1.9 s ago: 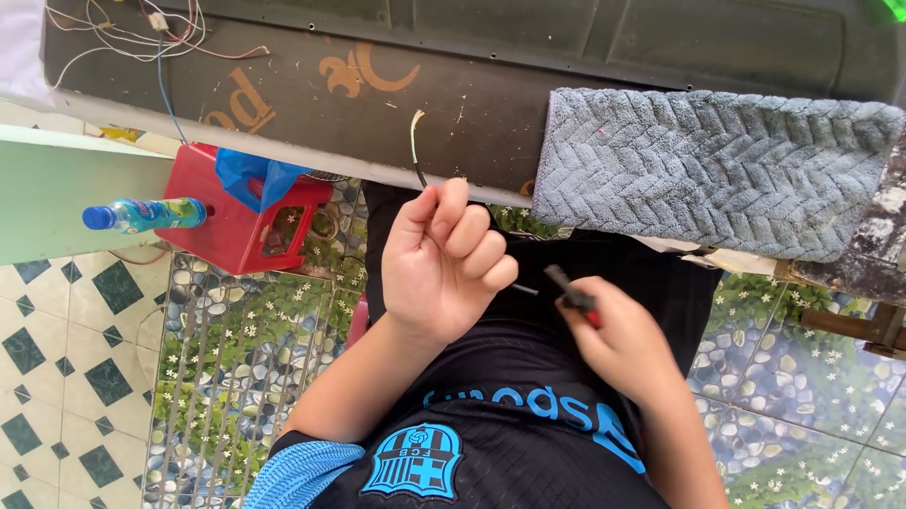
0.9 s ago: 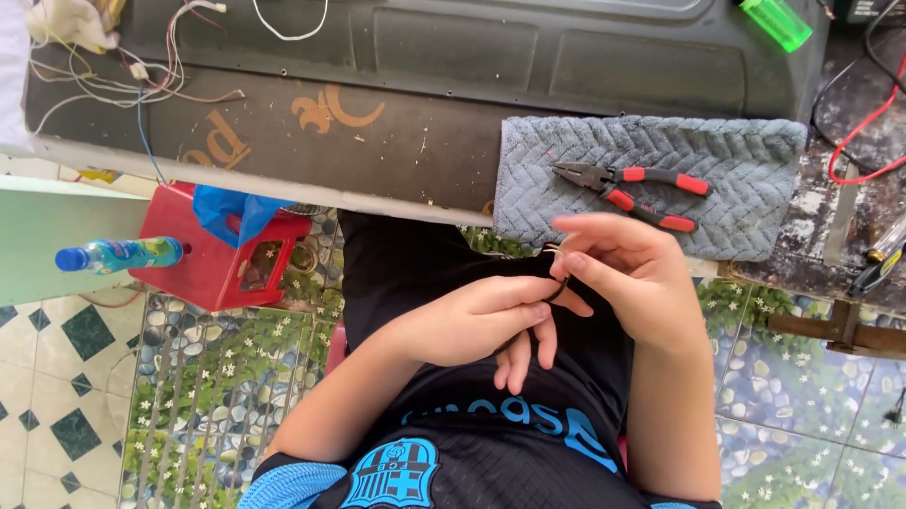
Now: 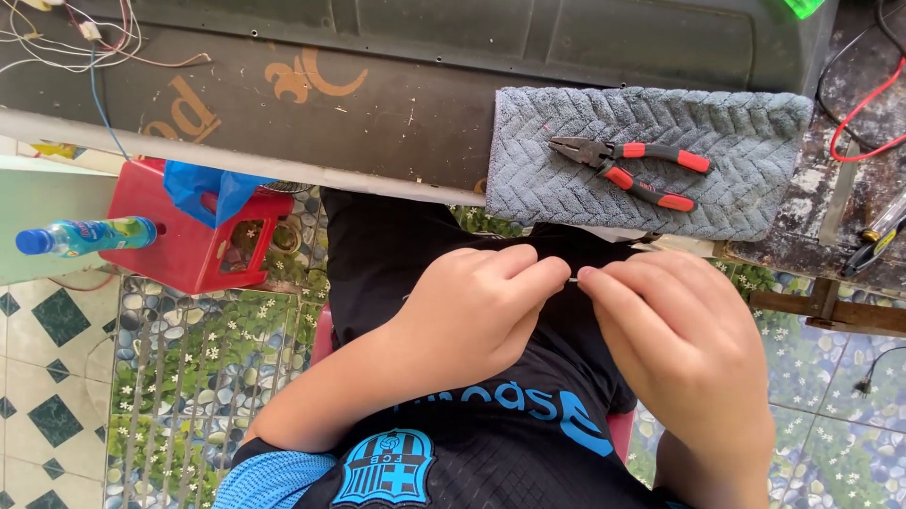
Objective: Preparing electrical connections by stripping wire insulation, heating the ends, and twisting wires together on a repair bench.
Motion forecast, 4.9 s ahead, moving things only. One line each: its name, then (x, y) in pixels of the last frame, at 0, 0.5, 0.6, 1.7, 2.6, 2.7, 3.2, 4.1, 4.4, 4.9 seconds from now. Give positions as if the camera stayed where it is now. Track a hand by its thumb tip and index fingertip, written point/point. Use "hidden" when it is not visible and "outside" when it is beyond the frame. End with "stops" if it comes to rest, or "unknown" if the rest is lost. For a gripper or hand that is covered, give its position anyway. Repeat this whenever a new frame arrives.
short black cable with exposed colored wires: (566, 280) (568, 313) (568, 318) (573, 331) (556, 318) (552, 322) (552, 331) (541, 328) (563, 329) (549, 349)
left hand: (531, 289)/(550, 286) (554, 317)/(551, 326) (555, 321)/(555, 327) (564, 336)/(562, 345) (551, 329)/(545, 349) (548, 326)/(541, 350) (546, 333)/(544, 369) (534, 331)/(545, 354) (554, 338)/(530, 350) (534, 352)/(531, 370)
right hand: (596, 287)/(592, 279) (602, 318)/(584, 319) (604, 319)/(582, 320) (607, 353)/(586, 331) (584, 365)/(569, 323) (583, 340)/(567, 318) (600, 333)/(602, 331) (585, 314)/(583, 322) (576, 329)/(578, 336) (561, 352)/(554, 376)

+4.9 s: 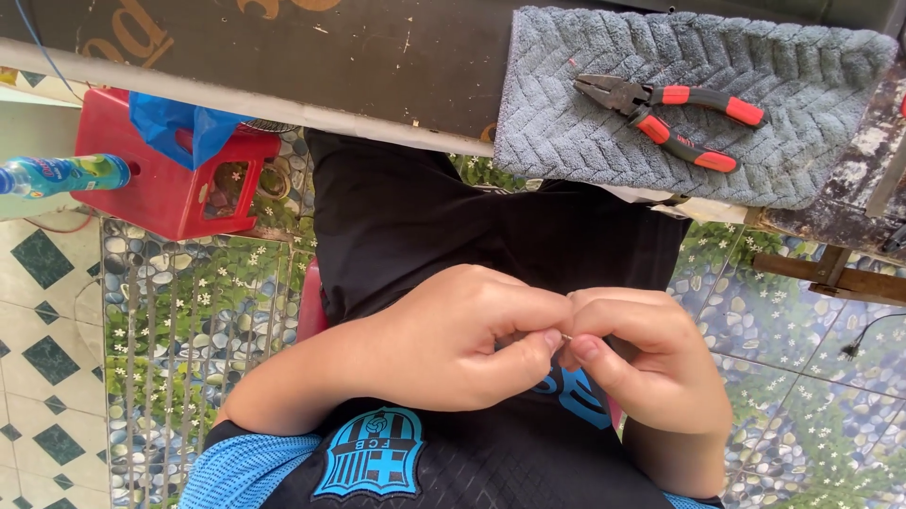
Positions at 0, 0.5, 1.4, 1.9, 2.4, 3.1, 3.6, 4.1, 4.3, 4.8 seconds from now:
red and black pliers: (667, 115) (667, 115) (669, 105) (724, 96) (724, 96) (724, 96) (722, 95) (719, 110) (731, 240) (585, 316)
short black cable with exposed colored wires: (563, 336) (570, 352) (537, 248) (571, 273) (571, 326) (579, 333) (558, 288) (552, 240) (563, 235) (576, 257)
left hand: (548, 343)/(542, 362) (557, 347)/(561, 379) (530, 246)/(506, 288) (562, 276)/(543, 301) (566, 320)/(529, 350) (571, 324)/(524, 342) (552, 279)/(511, 317) (534, 237)/(508, 278) (547, 232)/(521, 273) (564, 257)/(535, 297)
right hand: (578, 341)/(566, 362) (593, 351)/(573, 375) (654, 121)/(690, 115) (585, 273)/(574, 262) (597, 328)/(583, 352) (609, 336)/(611, 370) (715, 152)/(697, 153) (702, 132)/(716, 157) (728, 277)/(702, 242) (576, 349)/(573, 347)

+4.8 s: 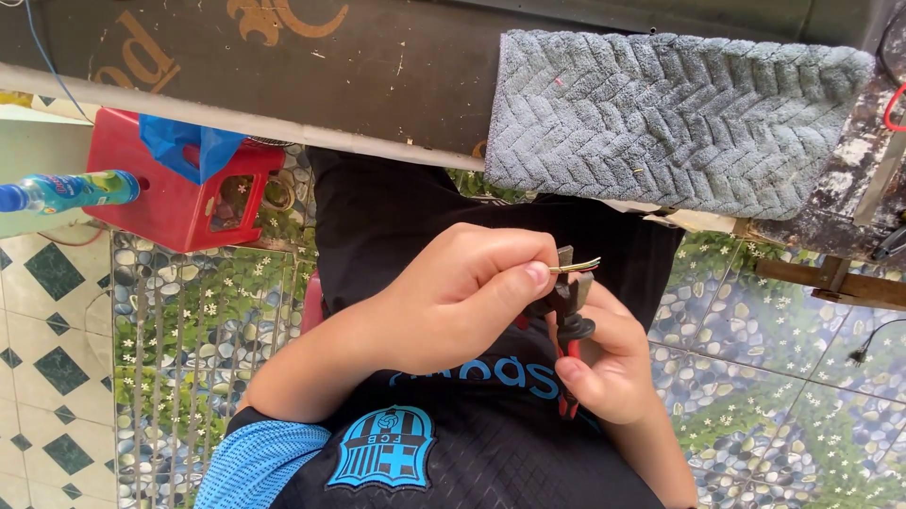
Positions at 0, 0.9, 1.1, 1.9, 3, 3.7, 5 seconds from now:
red and black pliers: (569, 325) (556, 322) (565, 320) (568, 326) (571, 309) (571, 303) (559, 302)
short black cable with exposed colored wires: (556, 269) (533, 279) (545, 287) (539, 308) (508, 334) (500, 282) (501, 273)
left hand: (544, 269)/(519, 307) (520, 290)/(510, 305) (528, 301)/(522, 311) (551, 321)/(504, 328) (542, 304)/(487, 327) (539, 306)/(477, 302) (539, 287)/(535, 281)
right hand: (563, 357)/(563, 354) (539, 340)/(553, 335) (537, 334)/(563, 305) (554, 333)/(524, 333) (575, 320)/(549, 327) (583, 313)/(546, 309) (554, 313)/(537, 313)

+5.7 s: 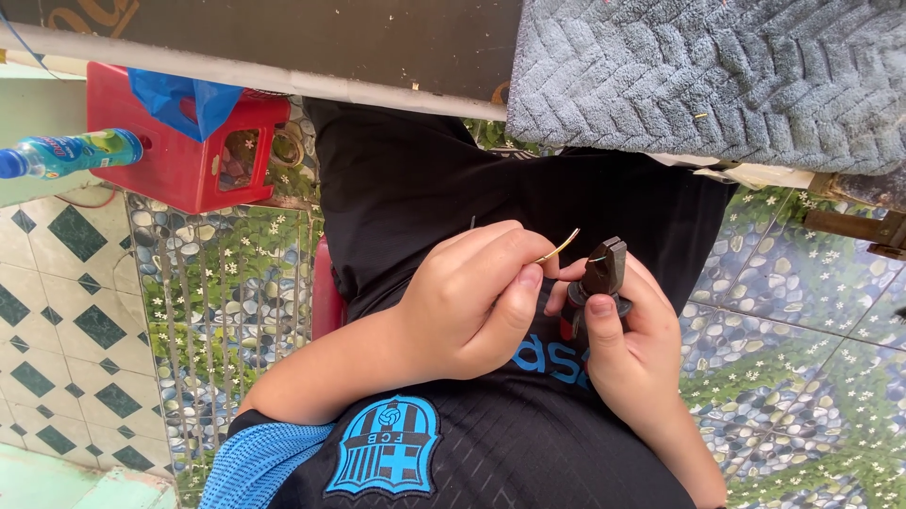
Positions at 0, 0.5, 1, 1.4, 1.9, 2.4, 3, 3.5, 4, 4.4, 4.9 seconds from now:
red and black pliers: (595, 290) (595, 289) (592, 293) (589, 289) (591, 300) (597, 293) (590, 292) (585, 317) (582, 326) (706, 315) (729, 31)
short black cable with exposed colored wires: (544, 259) (546, 264) (533, 261) (532, 268) (501, 208) (544, 247) (562, 255) (567, 282) (565, 292) (546, 301) (580, 340)
left hand: (535, 267)/(551, 275) (579, 283)/(574, 269) (559, 266)/(560, 271) (566, 271)/(559, 268) (545, 228)/(535, 218) (531, 256)/(542, 280) (549, 275)/(558, 279) (555, 283)/(550, 320) (553, 291)/(545, 329) (531, 303)/(535, 340) (557, 350)/(551, 367)
right hand: (598, 296)/(560, 284) (584, 303)/(554, 279) (586, 304)/(563, 288) (575, 298)/(557, 282) (568, 315)/(566, 310) (580, 311)/(574, 339) (562, 300)/(567, 314) (566, 337)/(565, 350) (571, 347)/(551, 340) (691, 313)/(667, 320) (710, 26)/(774, 73)

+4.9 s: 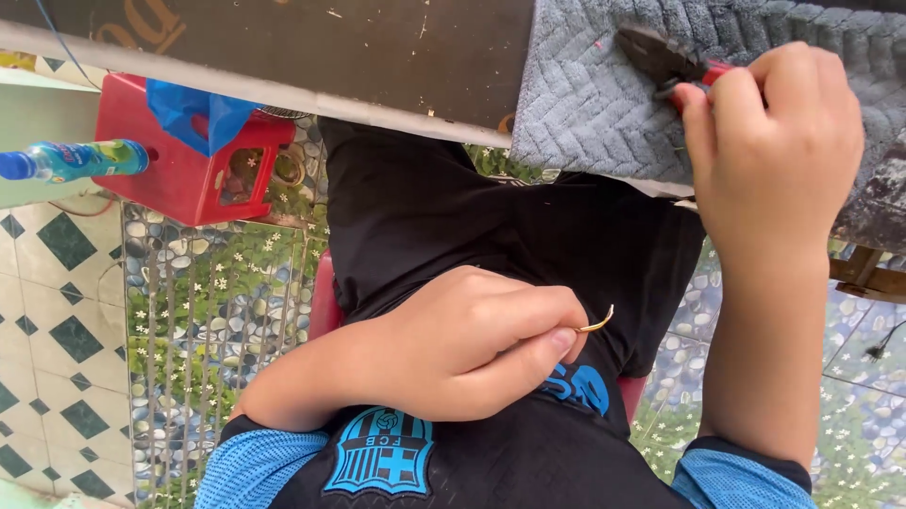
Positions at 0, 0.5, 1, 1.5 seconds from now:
short black cable with exposed colored wires: (583, 329) (575, 305) (576, 301) (573, 296)
left hand: (564, 336)/(556, 356) (558, 315)/(556, 324) (560, 309)/(556, 313) (560, 305)/(541, 316)
right hand: (687, 77)/(741, 118) (591, 303)/(594, 300) (593, 287)/(607, 303) (579, 293)/(589, 294)

